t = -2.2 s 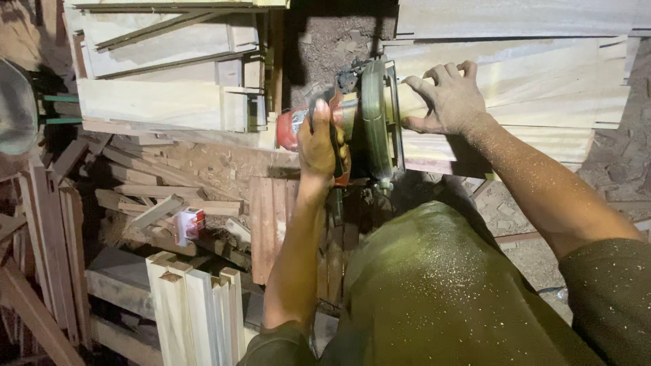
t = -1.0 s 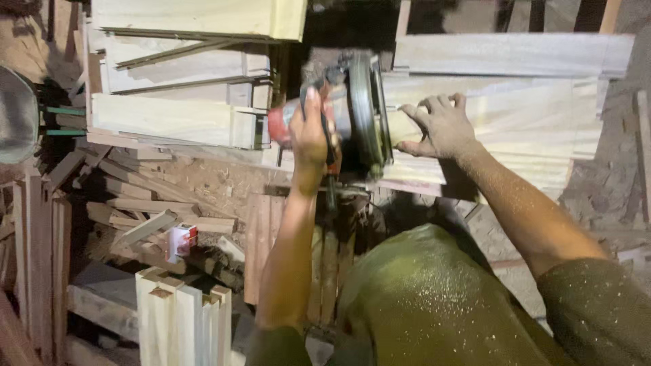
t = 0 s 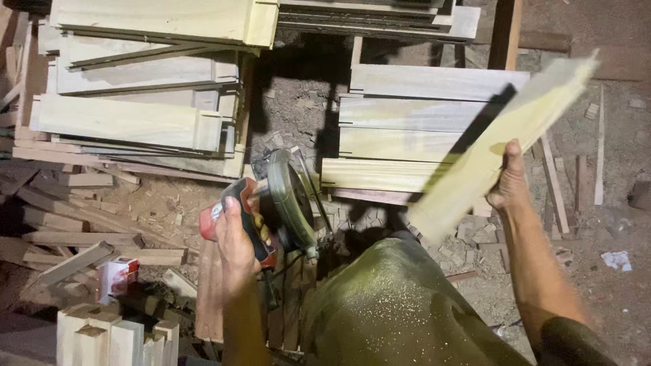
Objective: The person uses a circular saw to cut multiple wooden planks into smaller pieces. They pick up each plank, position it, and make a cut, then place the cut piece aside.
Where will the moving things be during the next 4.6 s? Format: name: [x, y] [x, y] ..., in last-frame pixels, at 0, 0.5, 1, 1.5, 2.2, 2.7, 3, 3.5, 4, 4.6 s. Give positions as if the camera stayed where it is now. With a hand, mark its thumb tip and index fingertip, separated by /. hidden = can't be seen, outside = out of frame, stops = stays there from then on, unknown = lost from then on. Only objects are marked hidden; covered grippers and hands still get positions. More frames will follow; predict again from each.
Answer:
red circular saw: [267, 208] [284, 206] [294, 209] [323, 192] [336, 179] [336, 178] [337, 179] [336, 177] [336, 175] [336, 171]
pale yellow wooden plank: [498, 147] [460, 139] [449, 125] [442, 115] [446, 116] stops
left hand: [227, 200]/[246, 185] [241, 201]/[266, 187] [252, 205]/[274, 189] [287, 179]/[306, 175] [306, 166]/[323, 173] [305, 168]/[324, 179] [308, 171]/[325, 165] [308, 168]/[326, 167] [308, 164]/[324, 163] [306, 160]/[323, 153]
right hand: [506, 142]/[487, 137] [447, 155]/[456, 163] [413, 165]/[404, 119] [373, 156]/[375, 113] [374, 155]/[373, 119] [374, 155]/[374, 119] stops

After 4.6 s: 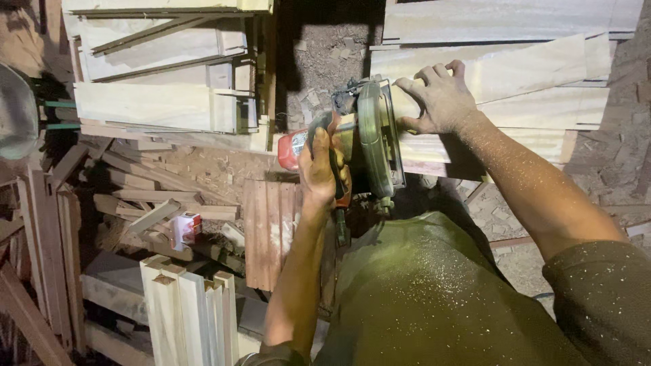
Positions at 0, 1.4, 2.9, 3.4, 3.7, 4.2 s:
red circular saw: [350, 142] [347, 129] [343, 106] [320, 135] [305, 164] [304, 183]
left hand: [316, 131]/[336, 122] [314, 111]/[332, 129] [305, 84]/[330, 104] [277, 122]/[302, 129] [263, 153]/[286, 139] [270, 166]/[290, 173]
right hand: [403, 124]/[400, 84] [402, 129]/[401, 85] [403, 130]/[403, 89] [416, 132]/[413, 82] [431, 95]/[460, 41] [461, 100]/[462, 65]

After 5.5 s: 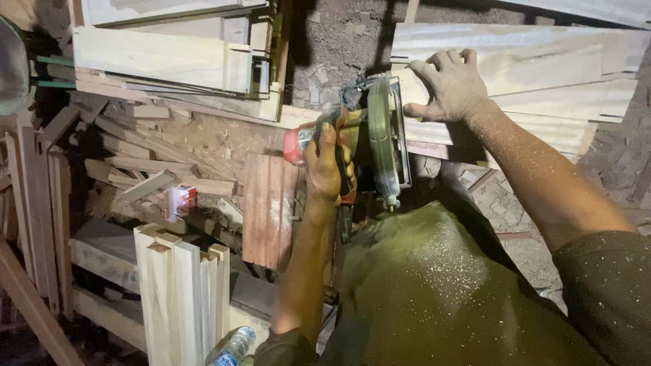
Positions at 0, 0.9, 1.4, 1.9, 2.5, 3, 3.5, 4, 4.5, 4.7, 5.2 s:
red circular saw: [358, 140] [358, 134] [358, 131] [360, 124] [360, 118] [362, 118] [360, 107] [358, 97] [350, 95] [336, 123] [324, 176]
pale yellow wooden plank: [498, 73] [500, 75] [500, 77] [502, 78] [502, 79] [504, 81] [503, 83] [502, 87] [503, 87] [499, 86] [501, 81]
left hand: [324, 125]/[346, 117] [327, 116]/[349, 109] [326, 111]/[348, 105] [326, 104]/[347, 113] [325, 95]/[348, 97] [325, 89]/[349, 104] [324, 79]/[345, 101] [324, 67]/[343, 92] [317, 66]/[337, 93] [295, 105]/[323, 111] [280, 166]/[302, 152]

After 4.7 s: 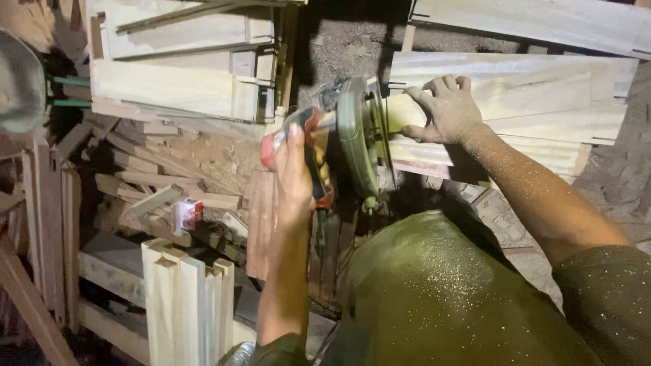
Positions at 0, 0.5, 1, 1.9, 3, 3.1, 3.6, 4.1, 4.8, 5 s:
red circular saw: [331, 140] [319, 190] [311, 201] [274, 226] [296, 204] [297, 208] [309, 209] [340, 190] [342, 180] [342, 180]
pale yellow wooden plank: [492, 102] [494, 98] [496, 104] [193, 46] [146, 86] stops
grey-white wooden plank: [539, 20] [539, 20] [539, 20] [539, 20] [521, 14] [530, 10] [481, 111] [477, 110] [481, 107] [482, 107]
left hand: [291, 124]/[318, 128] [277, 181]/[299, 167] [271, 189]/[293, 195] [236, 211]/[261, 204] [258, 197]/[278, 206] [261, 198]/[280, 206] [273, 201]/[294, 196] [310, 175]/[330, 168] [315, 166]/[332, 180] [316, 165]/[332, 180]
right hand: [405, 133]/[411, 91] [403, 118]/[401, 83] [447, 129]/[448, 76] [235, 81]/outside [499, 56]/outside [503, 49]/outside [450, 142]/[441, 90] [396, 146]/[400, 100] stops

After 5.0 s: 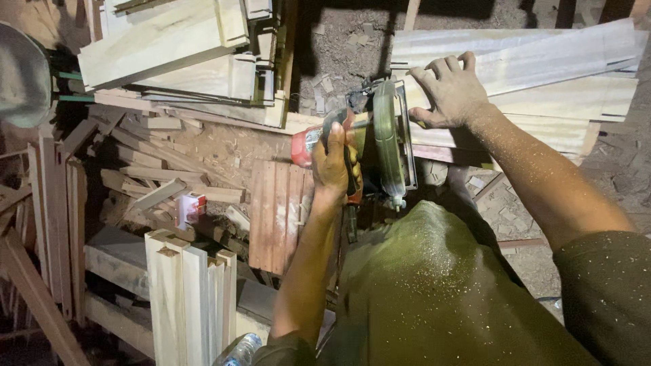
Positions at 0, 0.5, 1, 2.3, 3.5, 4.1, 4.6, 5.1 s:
red circular saw: [360, 141] [360, 140] [360, 138] [356, 128] [356, 105] [342, 96] [314, 154] [315, 161]
grey-white wooden plank: [506, 65] [506, 66] [505, 66] [505, 71] [504, 73] [506, 72] [511, 75] [528, 113]
left hand: [334, 125]/[349, 143] [332, 126]/[351, 138] [332, 121]/[348, 138] [327, 108]/[345, 124] [323, 79]/[342, 101] [308, 73]/[328, 97] [279, 137]/[304, 128] [276, 149]/[300, 138]
right hand: [411, 113]/[414, 69] [410, 114]/[414, 71] [411, 114]/[414, 71] [412, 119]/[414, 75] [412, 120]/[414, 79] [412, 117]/[414, 75] [405, 102]/[406, 85] [468, 145]/[449, 99]

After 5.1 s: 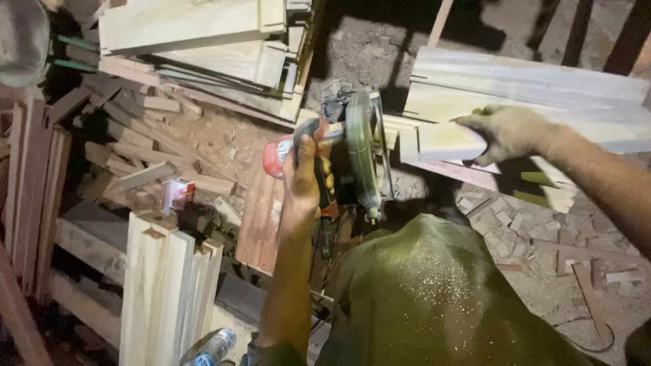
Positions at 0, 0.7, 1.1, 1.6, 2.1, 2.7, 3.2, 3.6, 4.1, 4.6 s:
red circular saw: [334, 155] [384, 146] [393, 139] [392, 139] [393, 132] [393, 123] [394, 115] [393, 106] [376, 99] [336, 153]
grey-white wooden plank: [529, 137] [530, 93] [530, 91] [528, 92] [529, 93] [528, 92] [529, 96] [529, 95] [513, 126] [509, 105]
left hand: [299, 137]/[321, 132] [357, 122]/[373, 128] [369, 120]/[383, 123] [367, 117]/[385, 116] [369, 109]/[383, 111] [368, 99]/[384, 106] [369, 89]/[386, 99] [368, 79]/[379, 100] [361, 55]/[371, 79] [312, 117]/[329, 134]
right hand: [470, 162]/[456, 117] [437, 123]/[447, 77] [431, 123]/[441, 80] [432, 125]/[440, 83] [433, 126]/[440, 84] [433, 127]/[440, 85] [433, 130]/[441, 89] [433, 131]/[440, 90] [429, 141]/[436, 98] [422, 112]/[415, 93]

